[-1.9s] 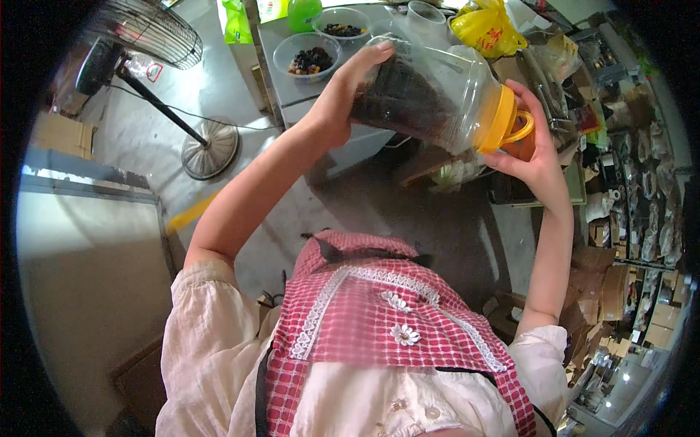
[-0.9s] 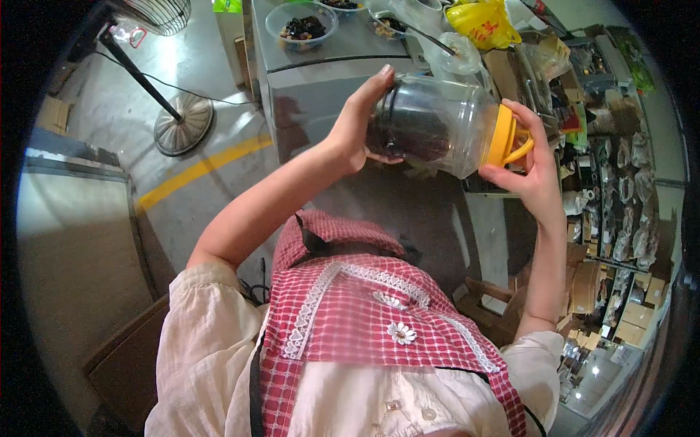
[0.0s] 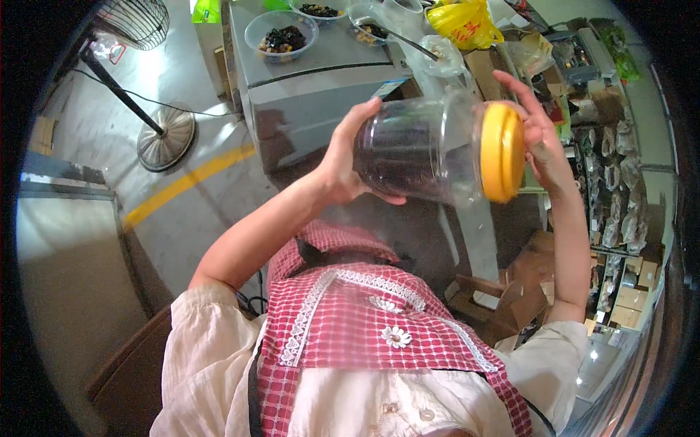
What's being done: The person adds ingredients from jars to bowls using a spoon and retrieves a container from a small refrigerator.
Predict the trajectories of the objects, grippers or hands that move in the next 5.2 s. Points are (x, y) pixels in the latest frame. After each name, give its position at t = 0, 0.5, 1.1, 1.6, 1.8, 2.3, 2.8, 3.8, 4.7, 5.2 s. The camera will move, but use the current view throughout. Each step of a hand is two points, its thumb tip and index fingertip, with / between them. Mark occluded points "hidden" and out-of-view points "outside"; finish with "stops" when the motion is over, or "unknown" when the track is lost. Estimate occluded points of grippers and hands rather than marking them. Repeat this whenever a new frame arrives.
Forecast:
clear jar of dark contents: (424, 150) (431, 142) (438, 159) (428, 158) (427, 148) (434, 147) (409, 160) outside (444, 7) (443, 3)
yellow jar lid: (502, 152) (509, 138) (513, 159) (498, 152) (491, 138) (504, 151) (472, 167) outside outside hidden
gray freezer door: (317, 107) (317, 107) (317, 107) (317, 107) (317, 107) (317, 107) (317, 107) (317, 107) (328, 116) (326, 124)
left hand: (372, 96)/(415, 122) (377, 94)/(419, 120) (388, 108)/(421, 134) (380, 115)/(412, 136) (373, 111)/(403, 125) (377, 91)/(407, 107) (366, 103)/(384, 118) (255, 163)/(244, 160) (262, 138)/(239, 120) (257, 145)/(235, 129)
right hand: (541, 145)/(497, 79) (505, 187)/(491, 107) (505, 139)/(506, 106) (488, 187)/(495, 111) (482, 172)/(495, 117) (490, 189)/(503, 100) (453, 191)/(477, 123) outside (440, 7)/outside outside

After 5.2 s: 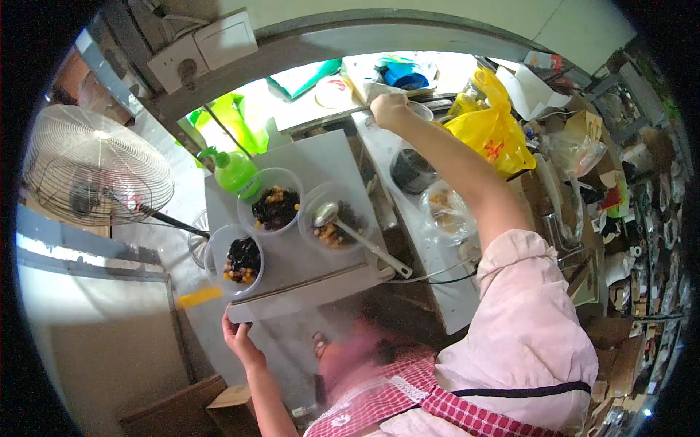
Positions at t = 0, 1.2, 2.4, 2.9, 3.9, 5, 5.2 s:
gray freezer door: (312, 293) (312, 299) (309, 296) (390, 321) (303, 267) (301, 261) (301, 261)
fridge door with shelf: hidden hidden hidden (304, 309) (304, 309) (374, 305) (380, 300)
left hand: (245, 323)/(232, 305) (248, 324)/(235, 313) (265, 321)/(237, 311) (322, 371)/(321, 368) (264, 304)/(263, 281) (312, 293)/(311, 290) (311, 279)/(311, 276)
right hand: (383, 116)/(383, 114) (430, 157)/(409, 115) (458, 254)/(458, 231) (391, 339)/(410, 322) (310, 325)/(300, 308) (406, 323)/(413, 314) (415, 321)/(420, 313)

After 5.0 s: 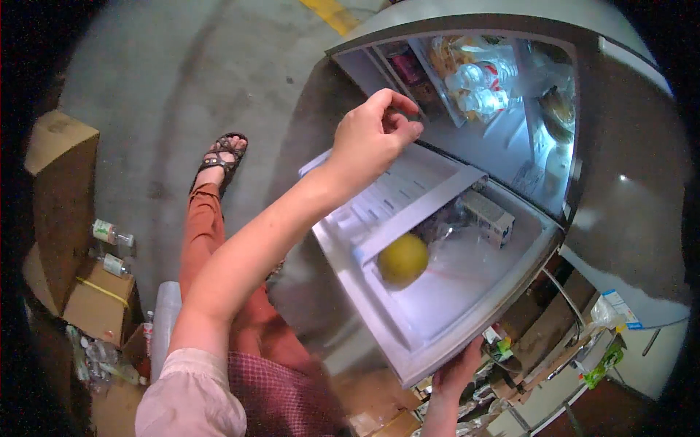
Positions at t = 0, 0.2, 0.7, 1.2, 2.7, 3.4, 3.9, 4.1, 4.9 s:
fridge door with shelf: (432, 257) (436, 254) (441, 253) (466, 255) (565, 213) hidden hidden hidden hidden
left hand: (420, 127)/(413, 118) (433, 109)/(429, 103) (515, 44)/(504, 40) (501, 45)/(500, 55) (42, 302)/(135, 238) unknown
right hand: (478, 337)/(467, 321) (479, 339)/(463, 323) (471, 342)/(460, 322) (473, 333)/(476, 314) outside/(438, 418) unknown

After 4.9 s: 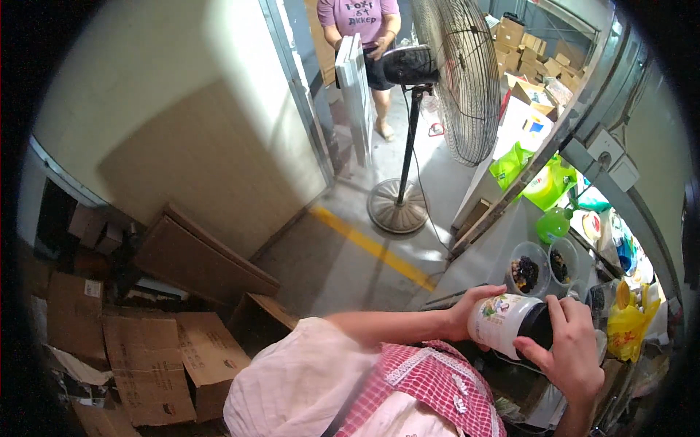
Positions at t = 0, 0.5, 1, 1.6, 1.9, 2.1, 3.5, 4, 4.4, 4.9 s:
white jar of coconut jelly: (503, 323) (504, 321) (527, 320) (559, 327) (568, 343) (564, 328) (523, 254) (542, 236) (553, 240) (555, 257)
black jar lid: (539, 328) (540, 320) (567, 331) (593, 317) (607, 345) (621, 345) (551, 306) stops
long metal spoon: (579, 327) (579, 327) (579, 327) (579, 327) (579, 327) (579, 327) (579, 327) (583, 327) (598, 325) (632, 321)
left hand: (502, 286)/(518, 308) (496, 286)/(517, 300) (517, 287)/(538, 302) (542, 301)/(565, 305) (546, 307)/(569, 310) (544, 311)/(566, 305) (520, 242)/(540, 243) (543, 219)/(561, 236) (553, 221)/(566, 236) (547, 229)/(562, 243)
right hand: (521, 347)/(551, 300) (519, 355)/(560, 300) (564, 354)/(570, 304) (596, 366)/(604, 306) (600, 363)/(607, 311) (616, 353)/(626, 317) (542, 340)/(556, 329) (581, 347)/(591, 336) (597, 338)/(601, 331) (646, 351)/(642, 342)

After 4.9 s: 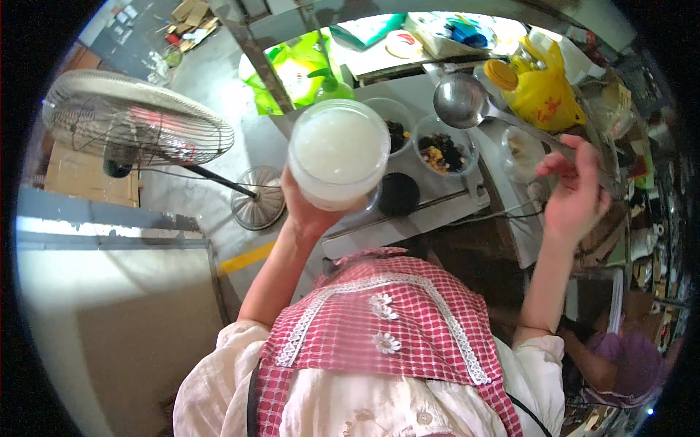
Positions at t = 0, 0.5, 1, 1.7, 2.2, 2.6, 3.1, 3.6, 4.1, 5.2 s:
white jar of coconut jelly: (338, 156) (340, 159) (340, 157) (351, 153) (364, 139) (331, 142) (328, 144) (359, 148) (352, 149) (354, 126)
long metal spoon: (520, 127) (369, 161) (368, 113) (405, 83) (466, 62) (493, 125) (501, 135) (436, 102) (399, 115) (421, 57)
left hand: (294, 151)/(334, 133) (292, 157)/(335, 135) (290, 154)/(333, 133) (305, 149)/(348, 130) (319, 136)/(363, 120) (287, 144)/(339, 121) (286, 146)/(336, 122) (309, 143)/(351, 125) (302, 144)/(345, 127) (305, 129)/(350, 112)
right hand: (586, 148)/(567, 139) (445, 213)/(443, 164) (417, 81)/(405, 85) (456, 35)/(440, 55) (527, 38)/(508, 46) (516, 114)/(507, 119) (529, 132)/(520, 132) (519, 102)/(504, 89) (437, 91)/(427, 93) (479, 22)/(464, 34)

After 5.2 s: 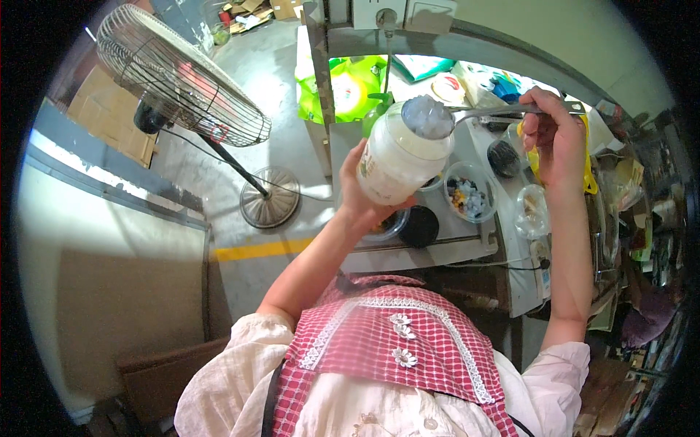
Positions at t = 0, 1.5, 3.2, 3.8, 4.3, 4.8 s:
white jar of coconut jelly: (402, 154) (355, 183) (296, 190) (308, 189) (310, 198) (323, 201)
long metal spoon: (487, 111) (407, 182) (412, 192) (433, 191) (436, 204) (485, 198)
left hand: (357, 143)/(401, 139) (304, 174)/(345, 152) (260, 196)/(303, 171) (272, 191)/(316, 168) (285, 191)/(337, 166) (301, 190)/(352, 167)
right hand: (540, 93)/(524, 100) (439, 219)/(433, 201) (438, 195)/(432, 190) (480, 185)/(458, 188) (464, 224)/(451, 208) (523, 220)/(506, 208)

